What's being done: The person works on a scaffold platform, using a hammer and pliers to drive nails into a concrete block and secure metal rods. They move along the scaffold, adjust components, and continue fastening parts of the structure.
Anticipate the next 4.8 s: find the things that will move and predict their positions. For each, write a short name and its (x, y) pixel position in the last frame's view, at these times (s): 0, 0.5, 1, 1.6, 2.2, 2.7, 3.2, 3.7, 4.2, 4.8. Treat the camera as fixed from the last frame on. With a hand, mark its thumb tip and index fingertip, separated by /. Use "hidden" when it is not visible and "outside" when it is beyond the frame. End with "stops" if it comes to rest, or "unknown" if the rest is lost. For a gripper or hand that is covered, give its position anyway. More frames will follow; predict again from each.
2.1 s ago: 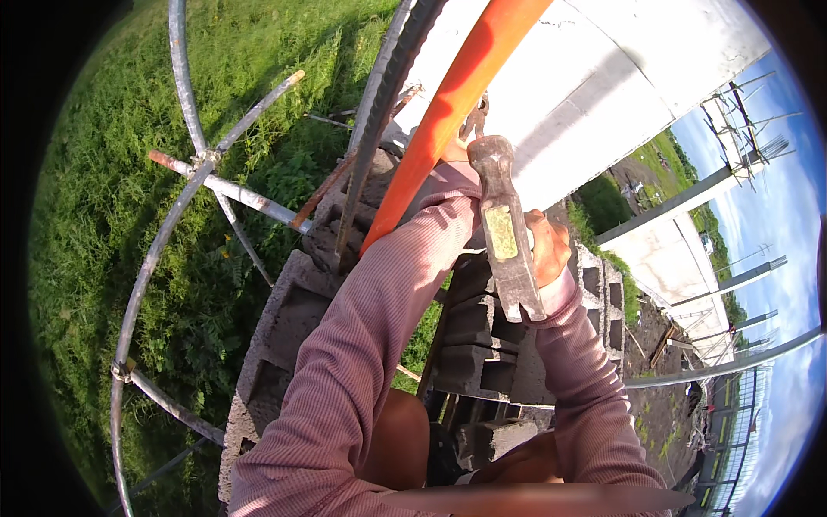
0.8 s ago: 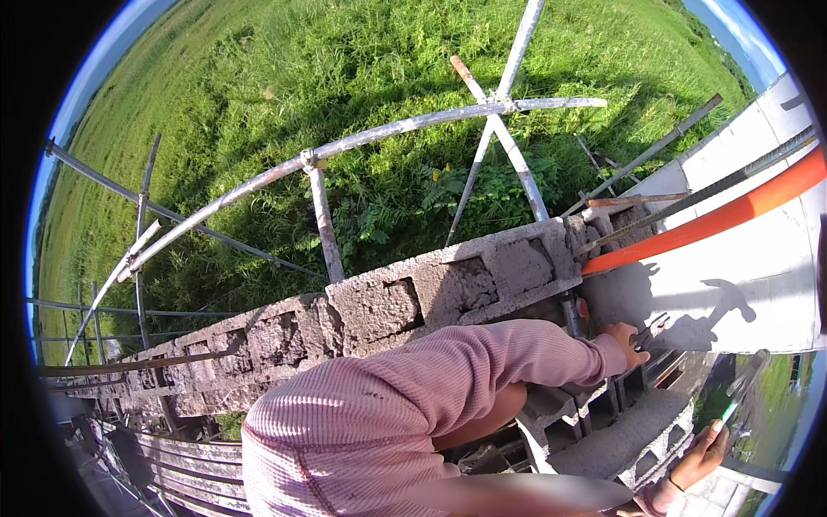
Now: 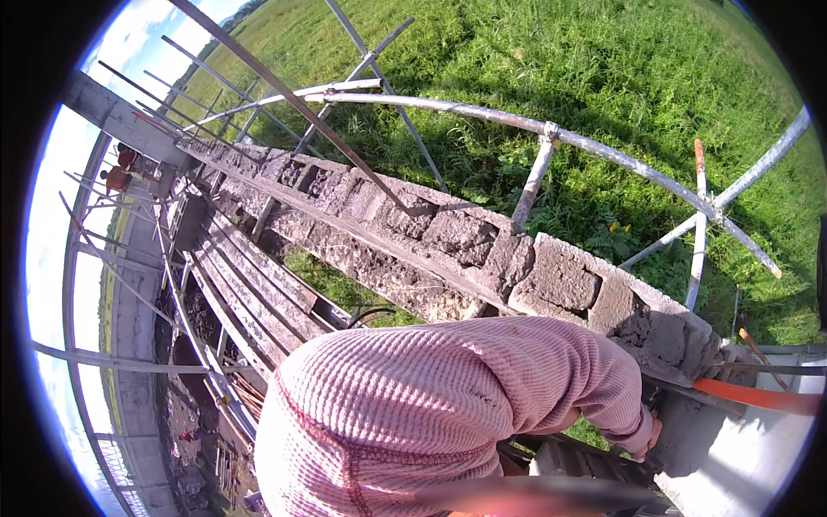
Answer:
dark metal pliers: hidden hidden (579, 423) (619, 422) (296, 309) (274, 375) (263, 418) (258, 447) (167, 384) (186, 338)
left hand: (633, 459)/(632, 453) (627, 437)/(627, 427) (568, 418)/(569, 408) (606, 424)/(598, 412) (304, 338)/(298, 339) (289, 450)/(297, 436) (267, 465)/(272, 454) (237, 436)/(260, 440) (166, 389)/(168, 389) (185, 338)/(185, 338)
right hand: outside outside outside outside outside outside (426, 339)/(452, 318) (333, 230)/(352, 226) (208, 165)/(214, 168) (198, 173)/(204, 176)

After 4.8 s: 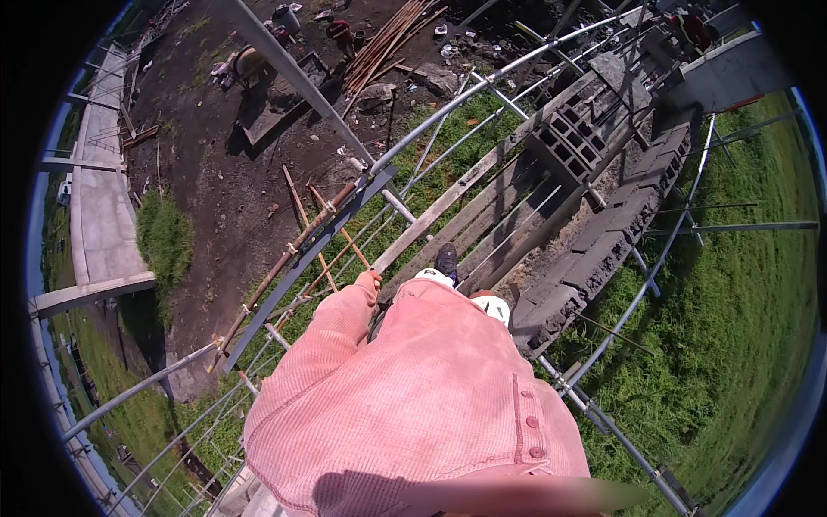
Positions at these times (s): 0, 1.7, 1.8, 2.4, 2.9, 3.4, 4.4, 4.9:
dark metal pliers: (375, 279) hidden hidden hidden hidden (433, 301) stops
left hand: (375, 277)/(375, 277) (411, 260)/(404, 258) (411, 262)/(404, 260) (415, 268)/(406, 265) (433, 286)/(425, 284) (441, 287)/(441, 295) (434, 302)/(433, 295) (439, 308)/(437, 303)
right hand: (515, 348)/(513, 345) (578, 243)/(575, 245) (577, 244)/(574, 246) (572, 237)/(569, 238) (573, 238)/(571, 235) (575, 224)/(571, 222) stops

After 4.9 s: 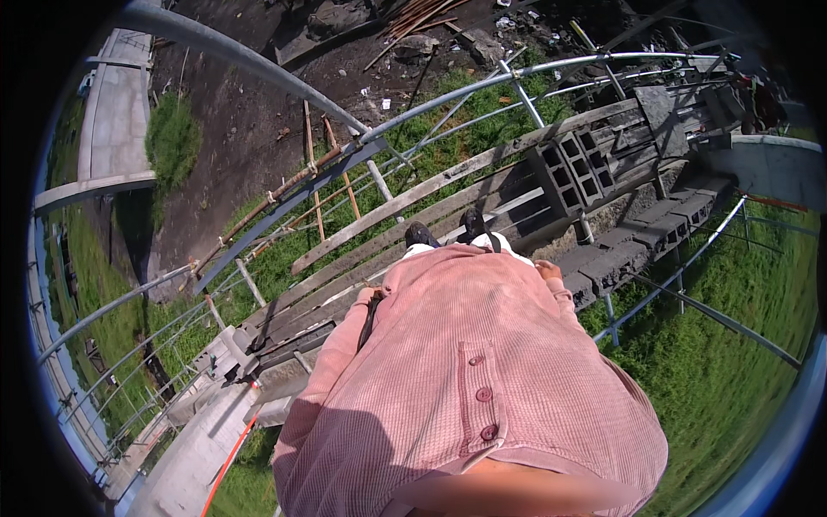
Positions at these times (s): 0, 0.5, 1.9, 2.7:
dark metal pliers: (380, 293) (377, 295) hidden (334, 244)
left hand: (381, 296)/(381, 291) (385, 301)/(384, 298) (403, 315)/(402, 323) (313, 227)/(319, 233)

